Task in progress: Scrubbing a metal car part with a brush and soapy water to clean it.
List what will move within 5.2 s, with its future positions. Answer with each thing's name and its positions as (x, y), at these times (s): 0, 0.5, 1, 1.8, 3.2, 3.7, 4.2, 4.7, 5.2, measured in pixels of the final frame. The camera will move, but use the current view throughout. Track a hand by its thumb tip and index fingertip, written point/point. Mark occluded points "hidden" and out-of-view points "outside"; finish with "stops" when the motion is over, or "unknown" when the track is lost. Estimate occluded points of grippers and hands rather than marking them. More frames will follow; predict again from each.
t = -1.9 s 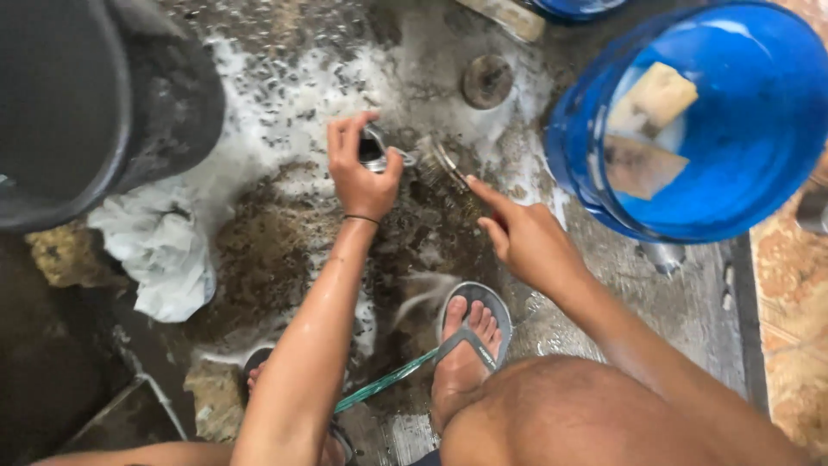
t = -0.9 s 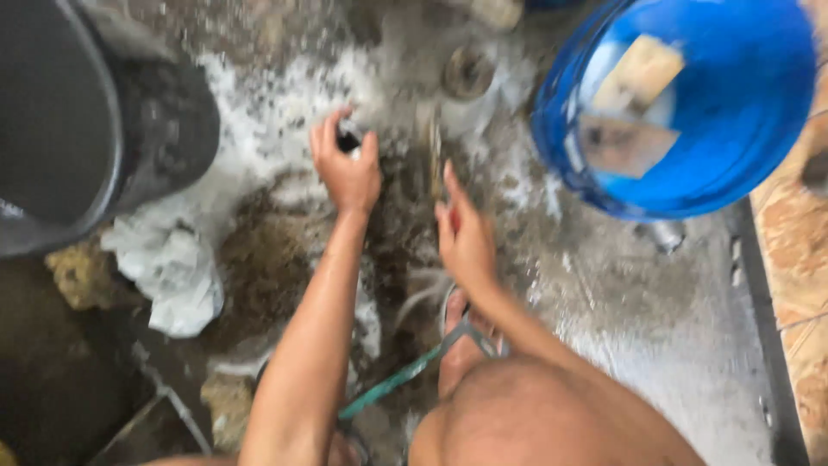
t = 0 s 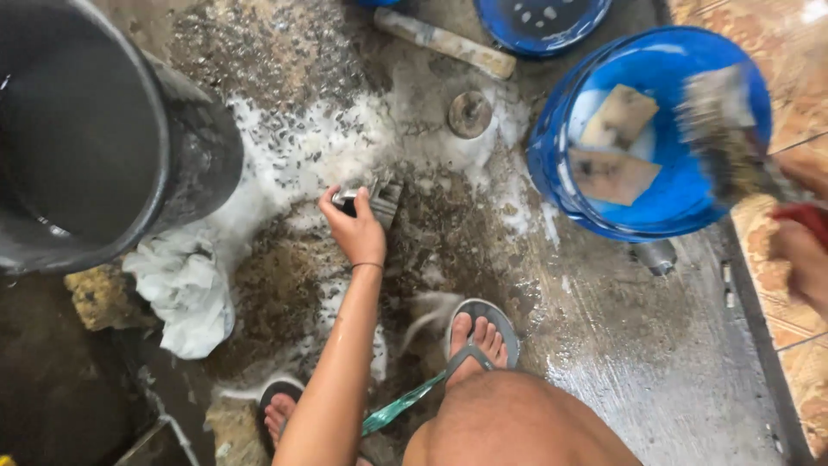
red-handled wire brush: (750, 162) (629, 156) (435, 224) (408, 173) (422, 217) (409, 190) (403, 166) (399, 175) (415, 114)
left hand: (359, 192)/(339, 189) (383, 210)/(342, 202) (378, 192)/(353, 199) (361, 192)/(355, 199) (362, 197)/(357, 201) (367, 198)/(361, 202) (380, 195)/(373, 199) (375, 189)/(370, 194) (376, 189)/(370, 194)
right hand: (780, 239)/(779, 165) (644, 177)/(640, 150) (458, 259)/(455, 220) (429, 209)/(419, 178) (436, 255)/(431, 217) (425, 225)/(422, 189) (422, 198)/(416, 160) (427, 217)/(413, 177) (445, 155)/(436, 109)

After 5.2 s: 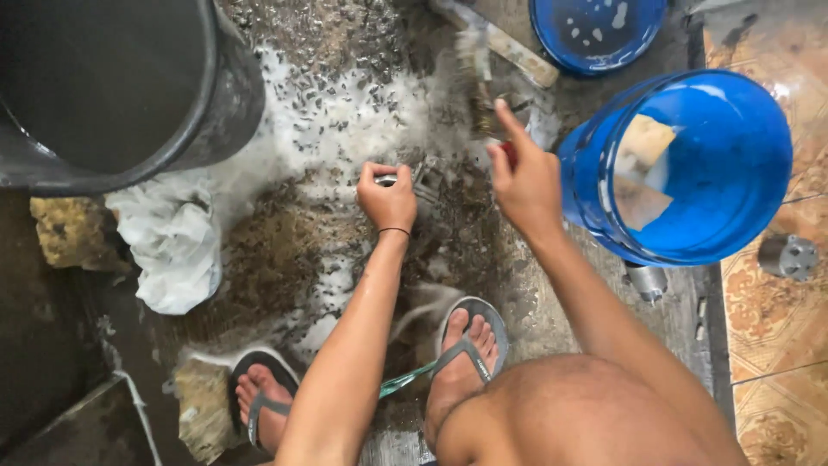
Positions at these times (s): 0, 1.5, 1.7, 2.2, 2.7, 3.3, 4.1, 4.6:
silver metal car part: (401, 183) outside outside outside outside outside outside outside
red-handled wire brush: (485, 101) (420, 211) stops
left hand: (401, 172)/(395, 176) outside (1, 232)/outside outside outside outside outside outside
right hand: (490, 150)/(495, 101) (67, 77)/(110, 95) outside (109, 57)/(146, 91) outside/(27, 69) outside outside outside

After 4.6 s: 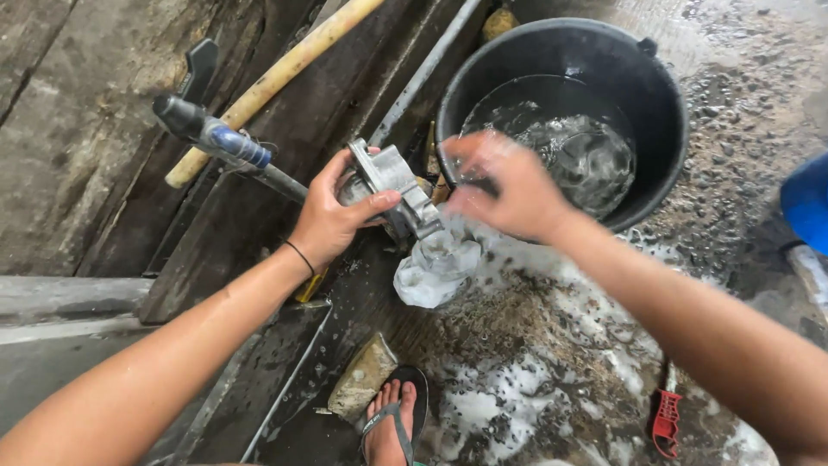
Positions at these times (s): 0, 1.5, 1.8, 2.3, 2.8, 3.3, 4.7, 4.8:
silver metal car part: (395, 194) (632, 328) (642, 324) (667, 346) (662, 363) (665, 355) stops
red-handled wire brush: (669, 391) (669, 391) (719, 427) outside outside outside outside outside
left hand: (403, 195)/(375, 146) (657, 334)/(641, 286) (663, 351)/(641, 312) (688, 369)/(660, 323) (686, 364)/(703, 342) (677, 347)/(696, 344) stops
right hand: (446, 192)/(444, 148) (636, 425)/(676, 417) (682, 458)/(691, 455) outside outside outside outside outside/(680, 461)

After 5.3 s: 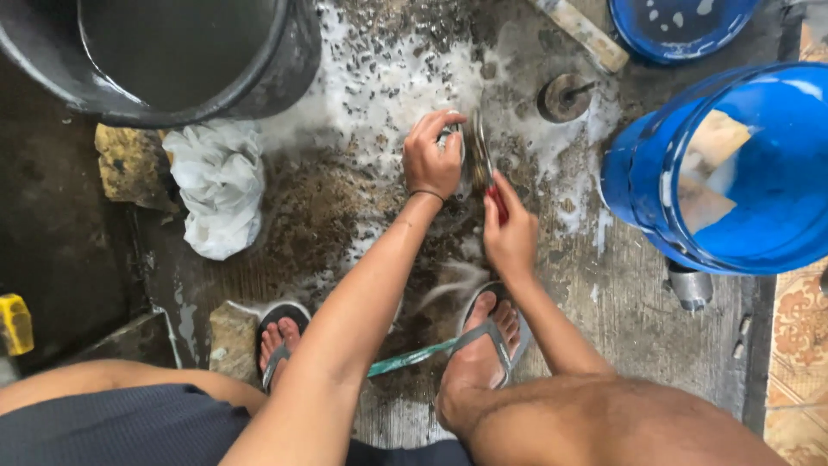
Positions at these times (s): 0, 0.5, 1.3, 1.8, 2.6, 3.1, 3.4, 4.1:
silver metal car part: (452, 142) (451, 140) (451, 142) (451, 141) (448, 141) (449, 133) (449, 131) (138, 19)
red-handled wire brush: (485, 168) (485, 182) (486, 184) (494, 236) (489, 237) (485, 191) (494, 234) (425, 178)
left hand: (455, 134)/(466, 121) (458, 132)/(467, 118) (458, 134)/(469, 121) (457, 140)/(465, 128) (457, 134)/(468, 122) (456, 131)/(467, 119) (459, 132)/(466, 119) outside
right hand: (485, 200)/(489, 171) (482, 218)/(489, 187) (488, 231)/(498, 199) (493, 274)/(500, 242) (490, 280)/(497, 247) (484, 229)/(493, 199) (488, 269)/(495, 237) (363, 19)/outside

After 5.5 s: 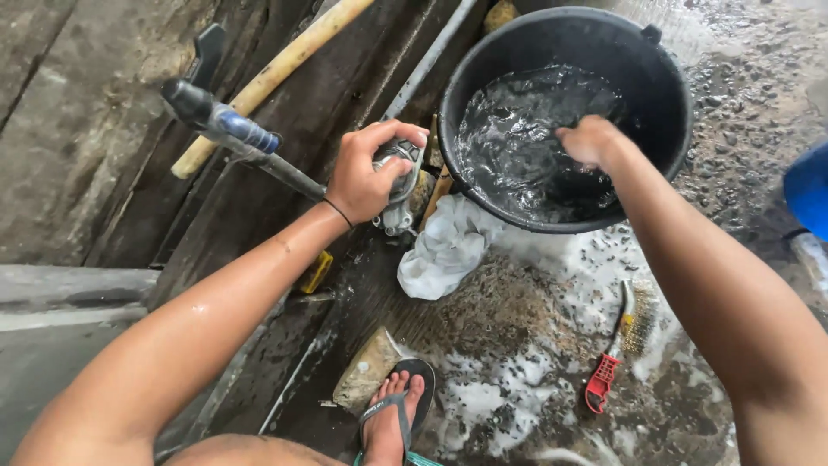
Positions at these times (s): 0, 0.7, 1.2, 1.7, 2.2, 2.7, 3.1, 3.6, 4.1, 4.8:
silver metal car part: (397, 179) (444, 199) (655, 401) (784, 409) (588, 339) (589, 344) (627, 369) (625, 361) (648, 360) (649, 355)
red-handled wire brush: (617, 344) (617, 344) (617, 344) (617, 344) (617, 344) (735, 457) outside outside (707, 450) (679, 436)
left hand: (407, 163)/(424, 147) (425, 155)/(465, 139) (630, 321)/(773, 327) outside/(784, 341) (576, 376)/(583, 321) (573, 373)/(595, 326) (594, 381)/(646, 355) (609, 383)/(640, 346) (640, 375)/(672, 347) (653, 355)/(665, 351)
right hand: (558, 131)/(574, 148) (515, 160)/(503, 163) (620, 443)/(658, 296) (706, 406)/(825, 398) (585, 374)/(642, 368) outside outside outside outside outside/(688, 459)

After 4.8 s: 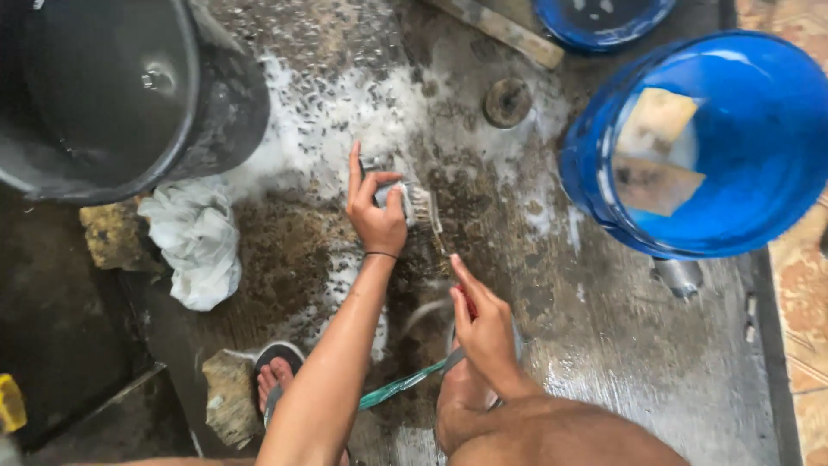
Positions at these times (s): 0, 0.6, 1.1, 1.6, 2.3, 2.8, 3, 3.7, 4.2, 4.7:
red-handled wire brush: (439, 242) (438, 184) (439, 202) (451, 251) (451, 232) (446, 242) (449, 224) (455, 221) (446, 239) (437, 189)
left hand: (396, 191)/(399, 180) (401, 189)/(393, 171) (398, 185)/(392, 181) (397, 185)/(393, 178) (397, 185)/(391, 180) (395, 190)/(389, 186) (394, 190)/(391, 184) (395, 194)/(375, 156) (393, 195)/(389, 189) (391, 196)/(383, 173)
right hand: (452, 291)/(448, 257) (445, 224)/(447, 190) (447, 244)/(451, 209) (456, 294)/(460, 258) (457, 271)/(460, 236) (451, 281)/(453, 246) (448, 260)/(453, 226) (453, 254)/(460, 221) (451, 277)/(453, 239) (442, 223)/(443, 194)

